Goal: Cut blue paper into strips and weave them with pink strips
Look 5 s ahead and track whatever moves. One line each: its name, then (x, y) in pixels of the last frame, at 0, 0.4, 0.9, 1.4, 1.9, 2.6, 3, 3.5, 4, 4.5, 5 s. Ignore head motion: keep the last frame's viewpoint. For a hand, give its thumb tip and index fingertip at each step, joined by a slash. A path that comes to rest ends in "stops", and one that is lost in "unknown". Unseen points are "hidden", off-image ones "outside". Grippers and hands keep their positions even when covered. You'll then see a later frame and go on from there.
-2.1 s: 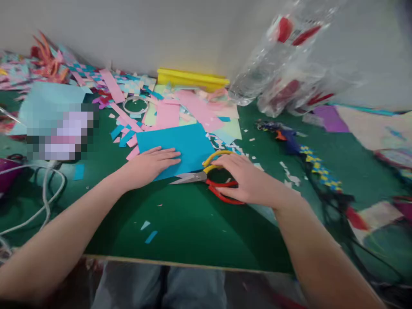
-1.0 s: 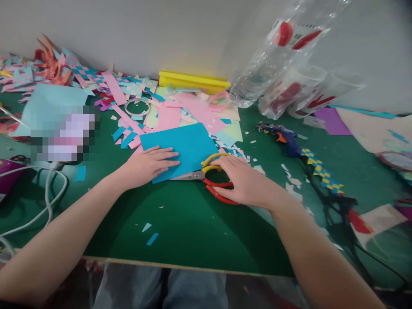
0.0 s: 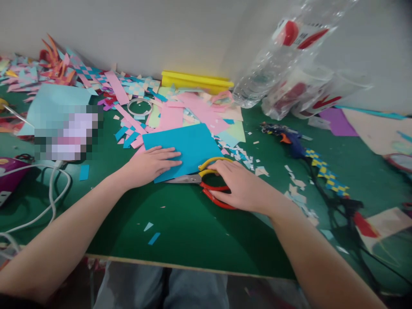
scissors with red and yellow handles: (202, 179) (205, 178) (213, 179) (209, 179) (206, 181) (214, 176) (211, 178) (212, 181) (219, 169) (215, 172) (238, 158)
blue paper sheet: (182, 152) (183, 151) (184, 151) (184, 152) (184, 152) (184, 151) (184, 152) (185, 154) (185, 152) (186, 149) (164, 112)
left hand: (166, 167)/(181, 165) (173, 168)/(181, 163) (170, 185)/(182, 163) (169, 170)/(180, 164) (164, 170)/(180, 166) (169, 171)/(182, 164) (168, 169)/(181, 163) (166, 163)/(170, 149) unknown
right hand: (207, 190)/(207, 178) (209, 189)/(207, 175) (218, 189)/(215, 173) (214, 190)/(213, 173) (211, 192)/(209, 180) (220, 187)/(216, 170) (218, 188)/(211, 170) (221, 190)/(212, 172) (224, 181)/(221, 160) (221, 182)/(216, 162) (235, 172)/(240, 149)

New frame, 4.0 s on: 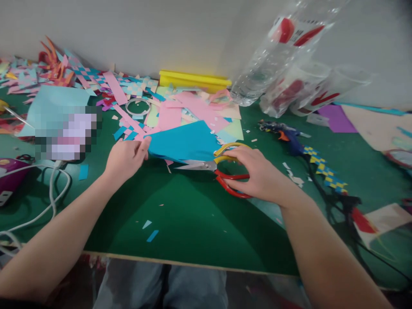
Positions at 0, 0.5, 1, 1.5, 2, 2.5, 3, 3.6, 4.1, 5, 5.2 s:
scissors with red and yellow handles: (217, 167) (212, 170) (235, 157) (231, 151) (225, 154) (217, 163) (220, 162) (221, 161) (220, 160) (214, 164) (217, 162)
blue paper sheet: (183, 151) (183, 148) (161, 111) (153, 126) (155, 132) (145, 135) (145, 138) (145, 138) (144, 138) (150, 150) (149, 150)
right hand: (221, 179)/(218, 159) (219, 180)/(213, 161) (233, 170)/(237, 147) (229, 164)/(238, 142) (222, 167)/(230, 148) (216, 175)/(226, 156) (219, 173)/(229, 157) (221, 173)/(228, 158) (219, 172)/(227, 157) (213, 175)/(220, 159) (217, 172)/(224, 160)

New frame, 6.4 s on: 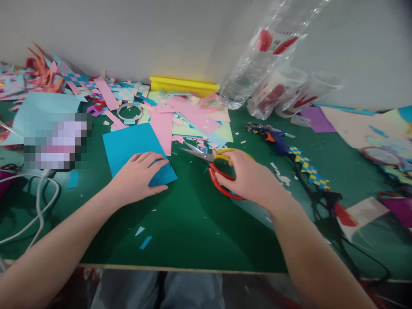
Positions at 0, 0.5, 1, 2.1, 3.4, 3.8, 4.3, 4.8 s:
scissors with red and yellow handles: (214, 160) (213, 160) (212, 160) (204, 168) (215, 153) (216, 154) (226, 160) (226, 160)
blue paper sheet: (137, 156) (134, 153) (133, 149) (134, 151) (136, 149) (133, 147) (122, 156) (130, 151)
blue paper sheet: hidden hidden hidden hidden hidden hidden (158, 151) (192, 96)
left hand: (166, 185)/(167, 163) (159, 173)/(160, 175) (155, 170)/(153, 173) (159, 163)/(151, 169) (165, 174)/(163, 163) (154, 168)/(155, 172) (165, 181)/(161, 183) (164, 172)/(164, 154)
right hand: (214, 172)/(220, 158) (213, 172)/(219, 157) (213, 172)/(219, 156) (206, 179)/(211, 163) (212, 164)/(222, 152) (221, 157)/(225, 144) (179, 166)/(164, 161) (206, 103)/(205, 104)

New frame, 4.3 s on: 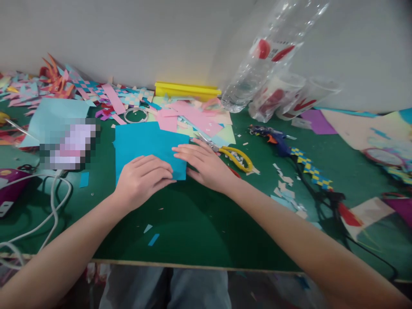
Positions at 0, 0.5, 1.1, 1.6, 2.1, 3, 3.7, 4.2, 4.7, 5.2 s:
blue paper sheet: (134, 155) (139, 152) (141, 152) (172, 160) (189, 158) (181, 164) (189, 154) (202, 148) (203, 148) (213, 147)
blue paper sheet: (169, 150) (197, 100) (189, 107) stops
left hand: (174, 179)/(170, 181) (171, 172)/(171, 154) (164, 168)/(164, 169) (159, 159)/(158, 143) (147, 148)/(148, 144) (162, 168)/(170, 155) (182, 176)/(184, 156) (182, 174)/(177, 175) (179, 174)/(175, 177) (176, 172)/(172, 175)
right hand: (186, 166)/(172, 161) (210, 107)/(209, 107) (168, 140)/(174, 156) (183, 151)/(180, 152) (208, 149)/(190, 141) (210, 161)/(198, 133) (187, 168)/(221, 132) (198, 158)/(195, 153) (198, 157)/(197, 152) (193, 162)/(194, 155)

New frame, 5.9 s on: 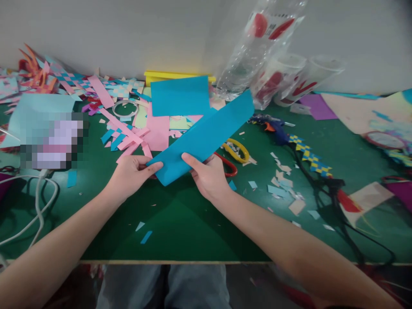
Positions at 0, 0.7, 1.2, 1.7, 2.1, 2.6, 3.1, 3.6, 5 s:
blue paper sheet: (203, 138) (202, 137) (187, 134) (187, 134) (187, 135) (205, 116) (228, 105) (195, 116) (192, 136)
left hand: (165, 164)/(162, 171) (161, 161)/(158, 168) (150, 156)/(146, 162) unknown
right hand: (182, 155)/(183, 149) (187, 149)/(186, 147) (220, 124)/(219, 132) (231, 120)/(225, 128) (229, 120)/(228, 128) (168, 165)/(168, 158) (161, 170)/(161, 181) (165, 168)/(168, 191) (200, 136)/(210, 164)

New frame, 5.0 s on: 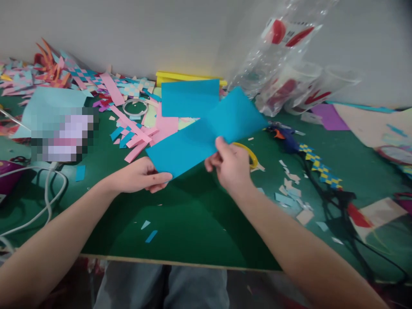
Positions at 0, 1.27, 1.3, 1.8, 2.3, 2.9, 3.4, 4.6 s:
blue paper sheet: (205, 137) (181, 153) (181, 151) (149, 127) (141, 129) (144, 128) (145, 128) (144, 137)
left hand: (176, 178)/(154, 193) (165, 151)/(159, 164) (165, 153)/(159, 168) (169, 154)/(161, 161) (161, 151)/(155, 151) (162, 151)/(156, 158) (162, 151)/(155, 159) (179, 170)/(166, 182)
right hand: (213, 138)/(220, 167) (176, 173)/(173, 169) (177, 172)/(173, 169) (179, 171)/(177, 168) (185, 159)/(194, 174) (185, 160)/(190, 174) (186, 159)/(191, 175) (173, 179)/(178, 187)

